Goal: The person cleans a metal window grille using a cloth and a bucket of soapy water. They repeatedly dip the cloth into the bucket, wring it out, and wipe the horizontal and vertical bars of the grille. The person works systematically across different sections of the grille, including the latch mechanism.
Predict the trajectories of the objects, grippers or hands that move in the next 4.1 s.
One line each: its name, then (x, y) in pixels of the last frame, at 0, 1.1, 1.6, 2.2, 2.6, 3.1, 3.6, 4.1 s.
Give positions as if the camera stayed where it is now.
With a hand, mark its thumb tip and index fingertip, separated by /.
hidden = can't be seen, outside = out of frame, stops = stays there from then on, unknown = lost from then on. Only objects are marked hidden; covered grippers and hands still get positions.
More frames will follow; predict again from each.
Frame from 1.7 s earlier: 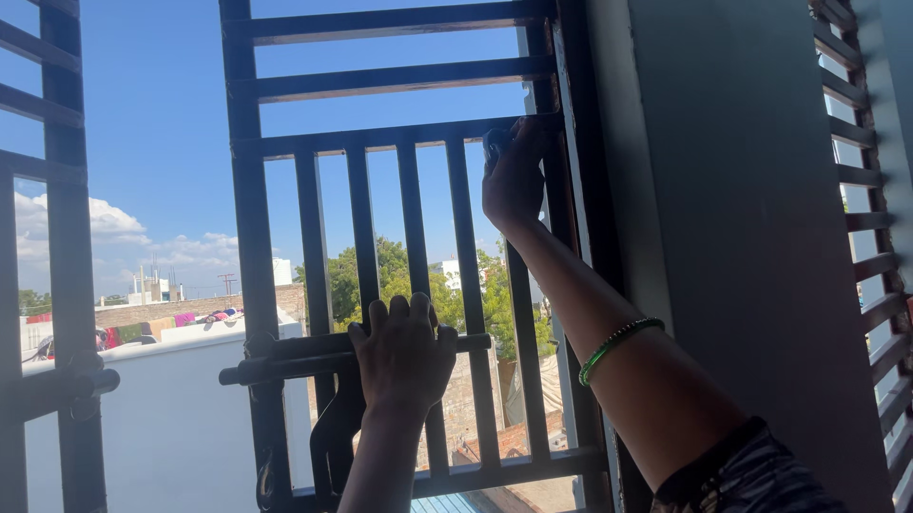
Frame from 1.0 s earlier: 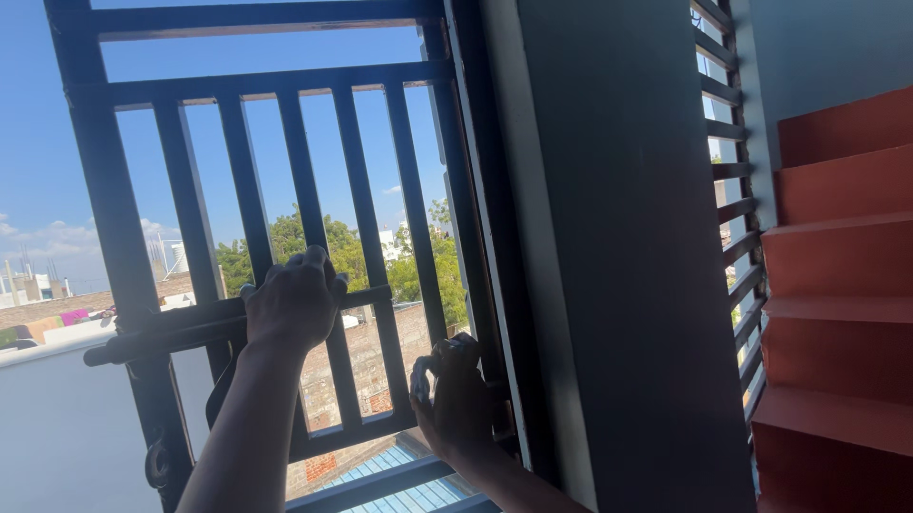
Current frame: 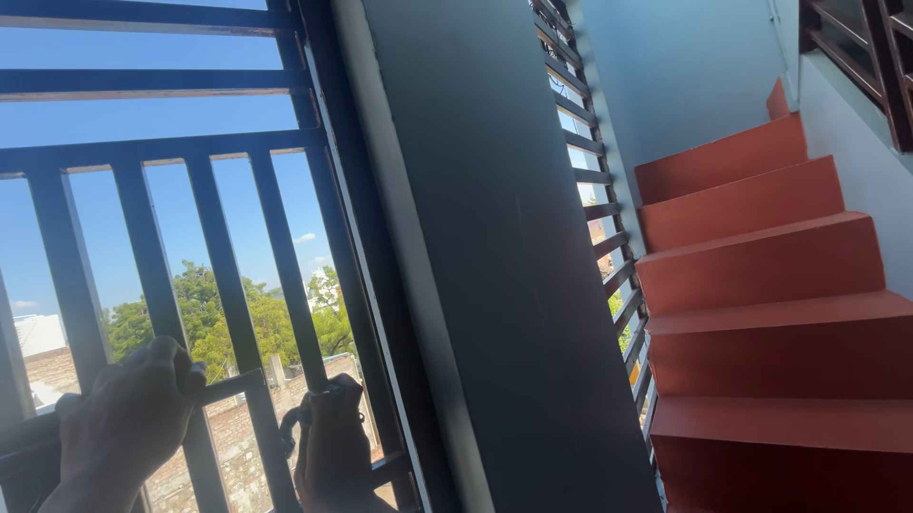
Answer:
blue-grey cleaning cloth: (308, 406) (313, 340) (310, 265) (289, 202) (359, 431) (357, 414) (269, 298) (205, 348)
left hand: (199, 369)/(177, 379) (224, 325)/(181, 292) (270, 309)/(206, 248) (279, 312)/(227, 263) (279, 308)/(228, 262) (280, 315)/(232, 268) (215, 419)/(168, 378) (227, 420)/(175, 394)
right hand: (308, 405)/(305, 400) (321, 343)/(318, 298) (319, 282)/(324, 285) (299, 174)/(306, 180) (378, 459)/(377, 450) (360, 438)/(363, 429) (290, 280)/(266, 274) (231, 347)/(219, 314)

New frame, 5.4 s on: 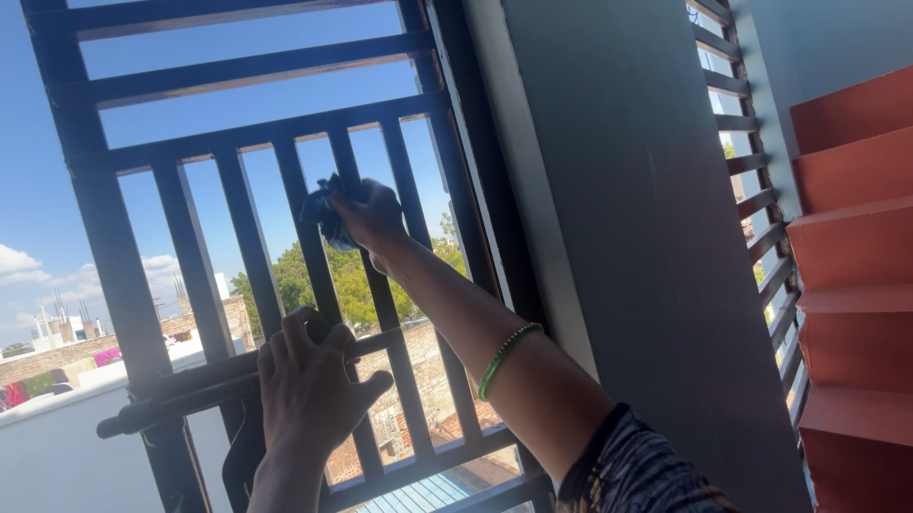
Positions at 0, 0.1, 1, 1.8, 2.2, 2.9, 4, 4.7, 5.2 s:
blue-grey cleaning cloth: (328, 212) (323, 202) (380, 379) (475, 498) (409, 389) (379, 391) (339, 388) (357, 422) (326, 291)
left hand: (382, 378)/(347, 344) (376, 367)/(343, 347) (376, 333)/(338, 327) (376, 331)/(346, 310) (437, 393)/(377, 344) (300, 413)/(291, 354) (289, 399)/(277, 351) (271, 383)/(275, 344) (298, 361)/(265, 309)
right hand: (329, 192)/(333, 193) (329, 181)/(333, 179) (411, 307)/(392, 342) (430, 409)/(418, 394) (401, 278)/(383, 274) (398, 406)/(377, 391) (351, 397)/(347, 370) (359, 449)/(375, 388) (317, 267)/(330, 243)

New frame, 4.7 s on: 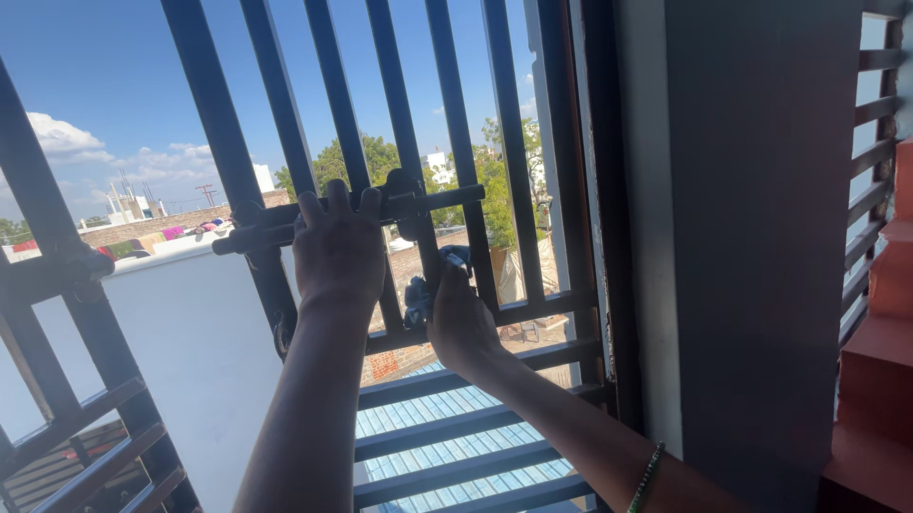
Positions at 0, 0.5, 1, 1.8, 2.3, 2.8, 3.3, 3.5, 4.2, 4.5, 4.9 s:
blue-grey cleaning cloth: (431, 289) (418, 154) (400, 160) (383, 162) (375, 127) (381, 107) (352, 132) (337, 115) (334, 161) (303, 78) (336, 178)
left hand: (362, 239)/(365, 204) (386, 223)/(355, 171) (383, 198)/(343, 170) (381, 209)/(354, 186) (371, 212)/(342, 185) (372, 201)/(311, 140) (362, 217)/(287, 157) (362, 218)/(285, 162) (366, 223)/(294, 173) (365, 213)/(286, 167) (372, 228)/(293, 173)
right hand: (431, 312)/(449, 261) (411, 128)/(426, 102) (406, 203)/(402, 135) (384, 126)/(415, 122) (375, 71)/(404, 61) (380, 123)/(368, 93) (331, 137)/(357, 86) (312, 99)/(341, 69) (334, 132)/(368, 120) (305, 18)/(346, 10) (354, 164)/(370, 134)

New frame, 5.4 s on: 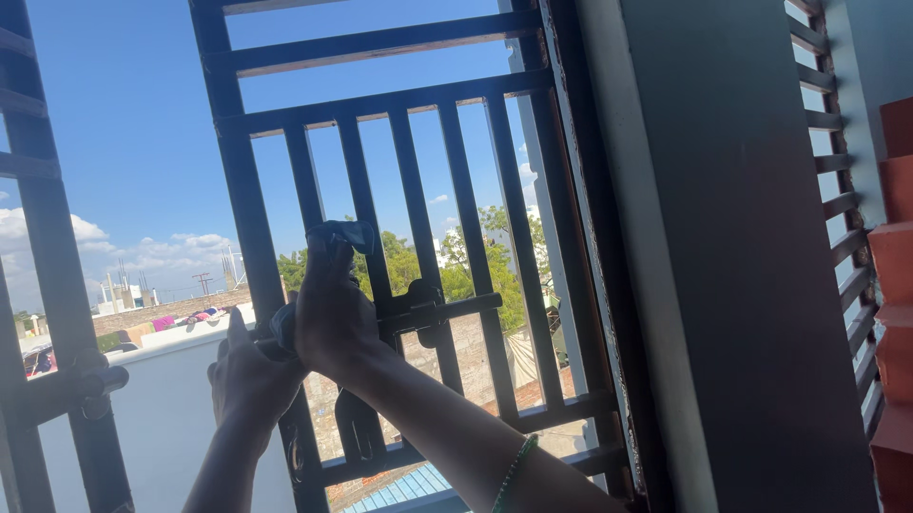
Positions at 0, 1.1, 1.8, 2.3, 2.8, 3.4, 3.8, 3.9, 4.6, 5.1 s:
blue-grey cleaning cloth: (328, 256) (289, 204) (295, 286) (215, 313) (271, 287) (260, 180) (254, 195) (251, 170) (276, 286) (283, 323)
left hand: (327, 351)/(229, 313) (321, 357)/(267, 368) (331, 346)/(251, 315) (232, 301)/(246, 299) (242, 315)/(216, 297) (269, 302)/(264, 305) (259, 306)/(262, 310) (258, 313)/(264, 323) (216, 313)/(280, 336) (215, 315)/(275, 330)
right hand: (323, 285)/(328, 240) (290, 144)/(300, 147) (284, 205)/(277, 193) (231, 333)/(191, 291) (275, 305)/(267, 306) (270, 196)/(270, 199) (272, 203)/(273, 209) (261, 188)/(253, 190) (292, 296)/(269, 296) (304, 320)/(293, 306)

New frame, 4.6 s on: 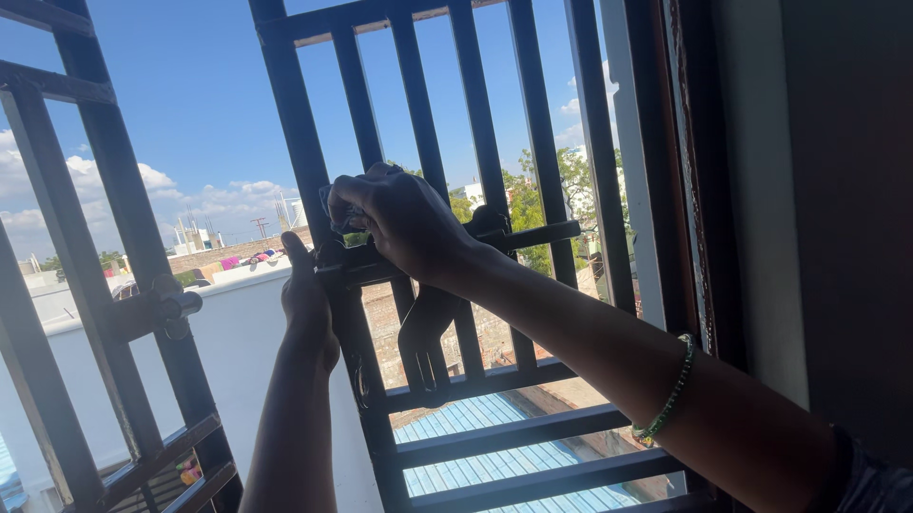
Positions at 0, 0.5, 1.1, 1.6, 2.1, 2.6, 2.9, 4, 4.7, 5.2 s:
blue-grey cleaning cloth: (342, 208) (350, 247) (341, 229) (425, 215) (470, 214) (491, 225) (495, 221) (425, 243) (395, 311) (395, 304)
left hand: (286, 237)/(344, 264) (284, 239)/(339, 258) (283, 233)/(334, 246) (300, 231)/(317, 243) (449, 238)/(426, 241) (474, 271)/(422, 237) (474, 264)/(422, 231) (428, 185)/(398, 250) (386, 306)/(376, 329) (391, 312)/(398, 343)
right hand: (358, 220)/(337, 218) (370, 244)/(359, 230) (371, 228)/(352, 227) (453, 208)/(436, 208) (490, 224)/(479, 219) (524, 252)/(511, 233) (534, 248)/(507, 228) (385, 284)/(368, 261) (416, 383)/(385, 366) (429, 355)/(400, 337)

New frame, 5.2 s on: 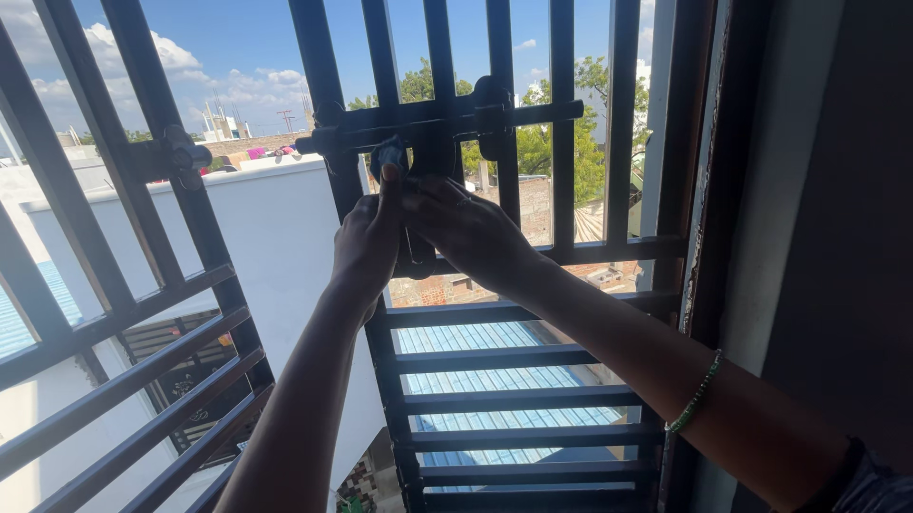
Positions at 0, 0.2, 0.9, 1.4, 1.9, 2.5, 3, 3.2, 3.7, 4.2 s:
blue-grey cleaning cloth: (391, 164) (391, 174) (449, 191) (417, 212) (438, 232) (404, 241) (446, 171) (450, 213) (421, 236) (466, 232)
curved metal latch handle: (425, 185) (425, 185) (414, 201) (400, 191) (406, 194) (409, 196) (407, 198) (413, 193) stops
left hand: (385, 171)/(395, 211) (366, 164)/(387, 198) (396, 211)/(351, 195) (388, 195)/(344, 195) (393, 188)/(380, 222) (410, 190)/(384, 228) (409, 194)/(385, 228) (409, 192)/(387, 224) (413, 193)/(392, 220) (416, 209)/(382, 223)
right hand: (423, 220)/(394, 197) (409, 253)/(382, 230) (461, 163)/(432, 162) (416, 176)/(395, 184) (449, 210)/(432, 221) (369, 262)/(365, 238) (432, 190)/(431, 179) (431, 245)/(426, 211) (434, 263)/(424, 248) (472, 252)/(472, 233)

